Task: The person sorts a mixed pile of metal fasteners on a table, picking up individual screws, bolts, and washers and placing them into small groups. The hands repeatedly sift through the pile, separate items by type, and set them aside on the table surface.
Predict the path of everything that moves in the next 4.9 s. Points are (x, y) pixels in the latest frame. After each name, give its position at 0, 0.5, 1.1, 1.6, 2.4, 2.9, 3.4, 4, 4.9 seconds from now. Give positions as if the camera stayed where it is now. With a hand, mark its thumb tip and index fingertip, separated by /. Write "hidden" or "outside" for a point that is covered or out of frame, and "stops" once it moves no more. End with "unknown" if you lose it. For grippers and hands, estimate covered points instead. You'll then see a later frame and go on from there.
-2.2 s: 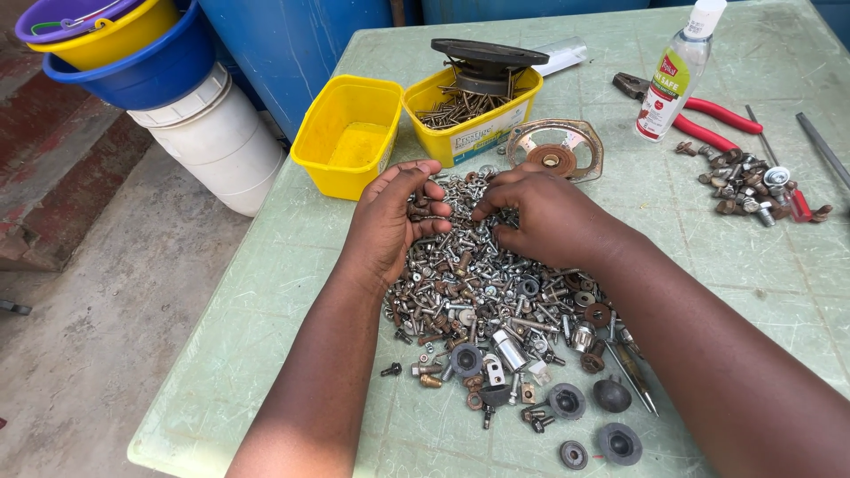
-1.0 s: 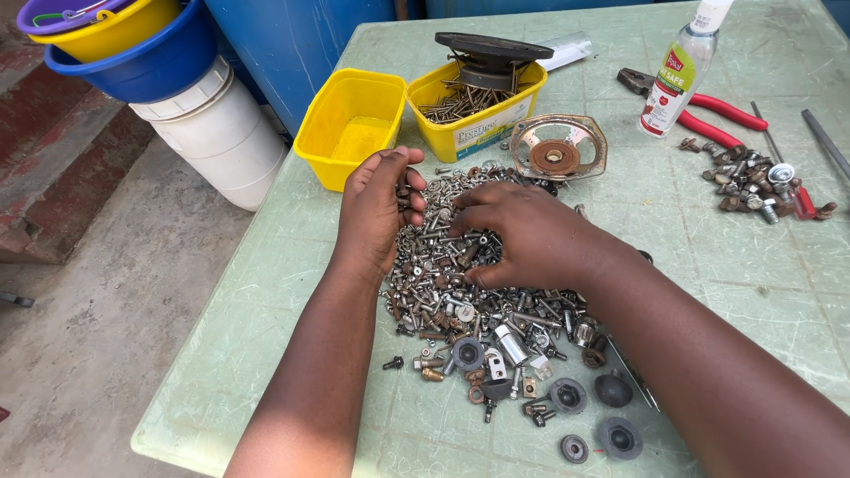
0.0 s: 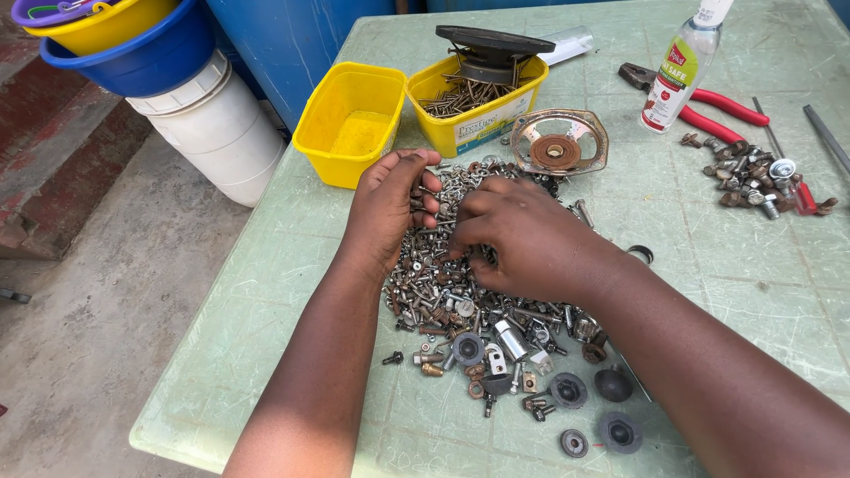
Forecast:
handful of rusty bolts: (417, 198) (425, 217) (432, 223) (433, 224) (435, 223) (438, 217) (463, 214) (510, 220) (743, 155)
left hand: (426, 152)/(439, 158) (443, 167)/(453, 190) (455, 156)/(439, 203) (459, 160)/(445, 204) (455, 158)/(449, 206) (453, 157)/(456, 203) (438, 144)/(483, 183) (544, 234)/(491, 127) (517, 218)/(512, 173)
right hand: (470, 266)/(465, 261) (469, 260)/(480, 257) (486, 266)/(495, 272) (483, 268)/(481, 272) (483, 255)/(482, 260) (480, 256)/(477, 263) (482, 191)/(479, 176) (516, 155)/(482, 196) (702, 151)/(714, 149)

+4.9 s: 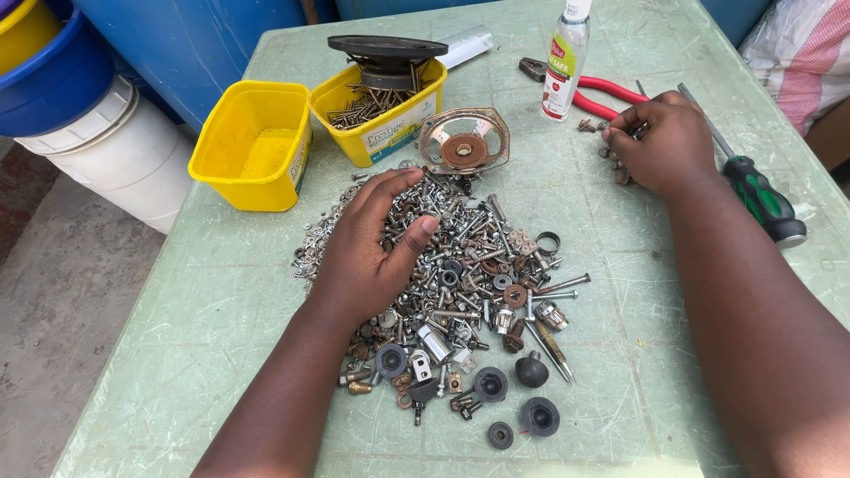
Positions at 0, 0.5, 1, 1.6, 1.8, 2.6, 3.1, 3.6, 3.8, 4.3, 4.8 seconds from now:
clear hand sanitizer bottle with green and red label: (564, 62) (564, 62) (564, 62) (564, 62) (564, 62) (564, 62) (564, 62) (564, 62) (564, 62) (500, 83) (507, 23)
handful of short steel bolts: hidden hidden hidden hidden hidden hidden (463, 224) (414, 211) (413, 206) stops
left hand: (427, 219)/(420, 174) (426, 220)/(430, 200) (428, 227)/(436, 214) (427, 269)/(433, 246) (429, 275)/(434, 253) (445, 297)/(439, 293) (456, 233)/(462, 217) (398, 218)/(420, 210) (403, 213)/(425, 207) (414, 212)/(428, 203) (419, 210)/(434, 198)
right hand: (606, 131)/(616, 129) (636, 120)/(637, 128) (521, 147)/(510, 141) (501, 211)/(493, 203) (501, 210)/(501, 201) (512, 235)/(506, 221) (502, 223)/(489, 212) (485, 245)/(480, 236) (511, 179)/(503, 176) (524, 98)/(522, 81) (494, 66)/(513, 37)

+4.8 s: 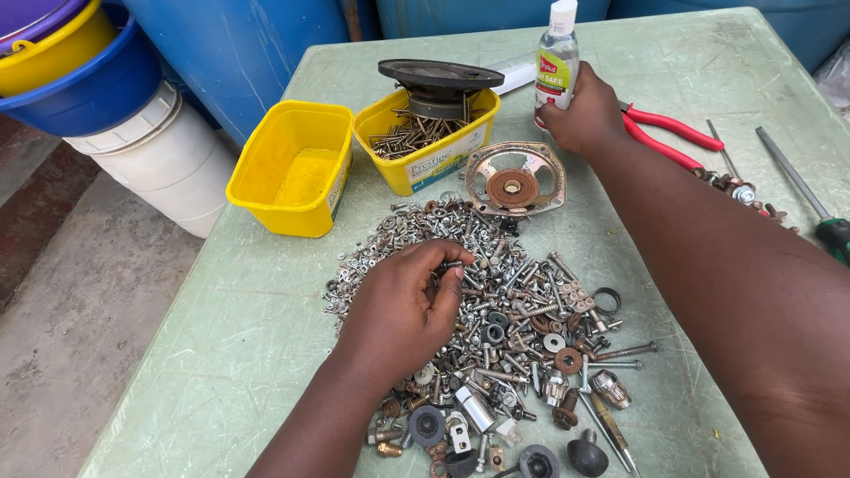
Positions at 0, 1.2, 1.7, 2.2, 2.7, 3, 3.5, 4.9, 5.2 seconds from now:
clear hand sanitizer bottle with green and red label: (556, 69) (521, 128) (566, 89) (564, 91) (544, 109) stops
handful of short steel bolts: (449, 267) (432, 249) (436, 258) hidden hidden hidden hidden (410, 241) (414, 244)
left hand: (453, 275)/(469, 261) (436, 254)/(452, 242) (438, 266)/(456, 251) (442, 260)/(452, 249) (431, 225)/(458, 210) (411, 223)/(439, 216) (441, 238)/(454, 231) (367, 191)/(433, 203) (378, 192)/(440, 208)
right hand: (537, 109)/(559, 81) (495, 163)/(517, 94) (559, 44)/(571, 47) (546, 102)/(590, 36) (475, 301)/(471, 267) (462, 364)/(451, 317) (475, 358)/(465, 301) (485, 315)/(468, 305) (478, 315)/(477, 309)

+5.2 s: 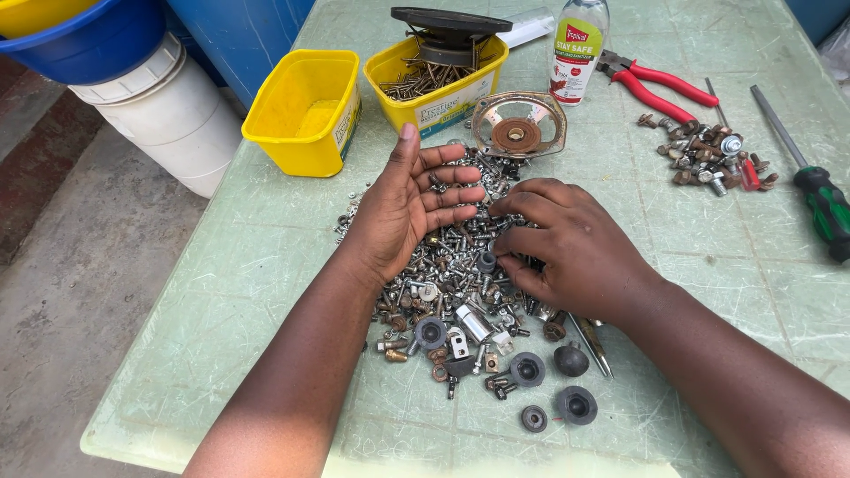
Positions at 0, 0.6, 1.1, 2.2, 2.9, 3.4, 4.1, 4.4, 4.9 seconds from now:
handful of short steel bolts: (438, 186) (496, 211) (466, 204) (418, 177) (436, 191) (439, 204) (435, 202) (434, 202) (428, 204)
left hand: (407, 128)/(464, 153) (493, 193)/(515, 180) (469, 188)/(485, 170) (336, 130)/(435, 141) (444, 205)/(468, 163) (448, 172)/(469, 164) (437, 150)/(467, 167) (438, 152)/(466, 167) (432, 152)/(457, 163)
right hand: (498, 258)/(496, 253) (536, 189)/(525, 181) (512, 249)/(505, 225) (528, 230)/(518, 220) (514, 264)/(514, 254) (509, 267)/(502, 258) (496, 284)/(488, 269) (494, 273)/(479, 275) (448, 313)/(421, 309)

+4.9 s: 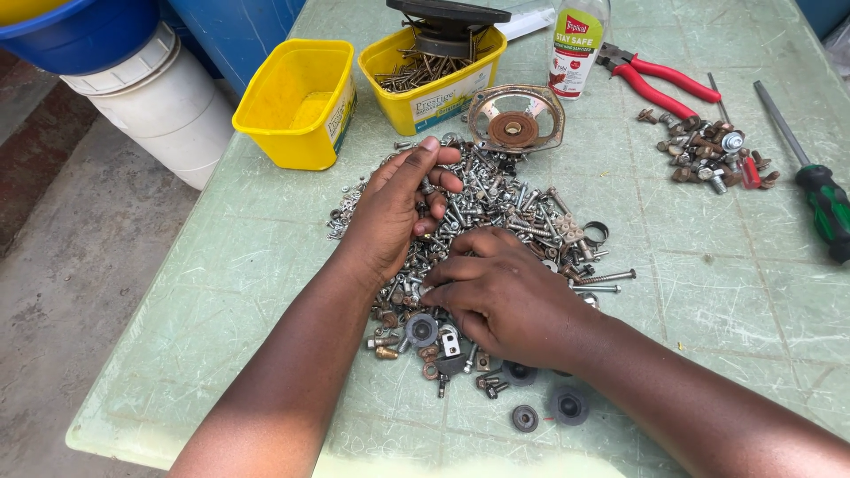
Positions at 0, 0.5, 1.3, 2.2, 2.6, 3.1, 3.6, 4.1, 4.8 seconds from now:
handful of short steel bolts: (428, 197) (456, 219) hidden (442, 211) (438, 214) (417, 205) (445, 212) (474, 219) hidden
left hand: (433, 144)/(458, 155) (469, 190)/(495, 194) (460, 170)/(476, 176) (459, 180)/(471, 180) (449, 186)/(472, 173) (433, 166)/(454, 161) (462, 222)/(466, 210) (466, 218)/(474, 214) (464, 223)/(471, 216)
right hand: (447, 307)/(420, 303) (492, 232)/(491, 210) (504, 239)/(489, 199) (509, 243)/(485, 217) (509, 243)/(493, 225) (504, 238)/(497, 218) (502, 238)/(484, 218) (497, 238)/(487, 215) (511, 231)/(508, 218)

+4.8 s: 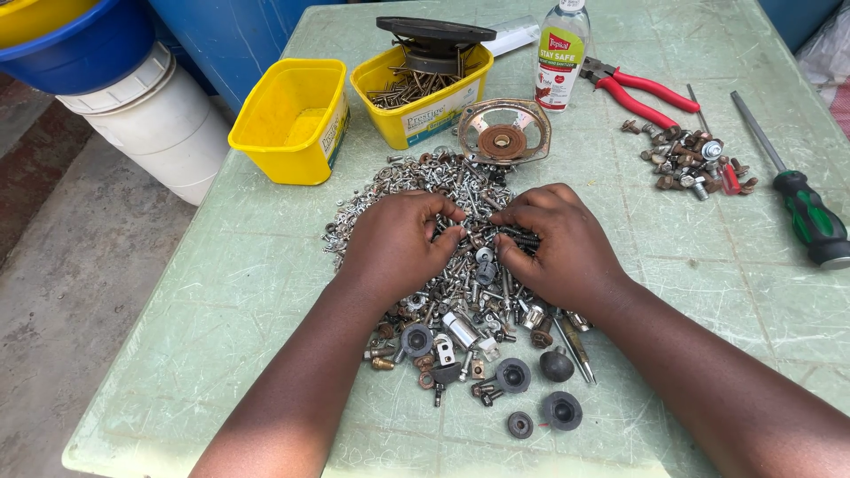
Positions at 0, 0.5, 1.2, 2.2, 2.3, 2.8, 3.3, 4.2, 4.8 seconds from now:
handful of short steel bolts: hidden hidden (479, 276) (594, 184) (660, 152) (704, 146) hidden hidden hidden
left hand: (452, 230)/(458, 223) (452, 225)/(456, 223) (524, 254)/(538, 253) (471, 221)/(501, 202) (472, 224)/(505, 204) (447, 246)/(503, 205) (448, 248)/(503, 202) (430, 218)/(441, 202) (360, 139)/(351, 107)
right hand: (498, 236)/(495, 223) (514, 231)/(507, 227) (507, 219)/(468, 248) (588, 176)/(574, 156) (659, 152)/(644, 130) (691, 149)/(677, 120) (724, 118)/(706, 105) (698, 151)/(697, 156) (531, 213)/(526, 202)

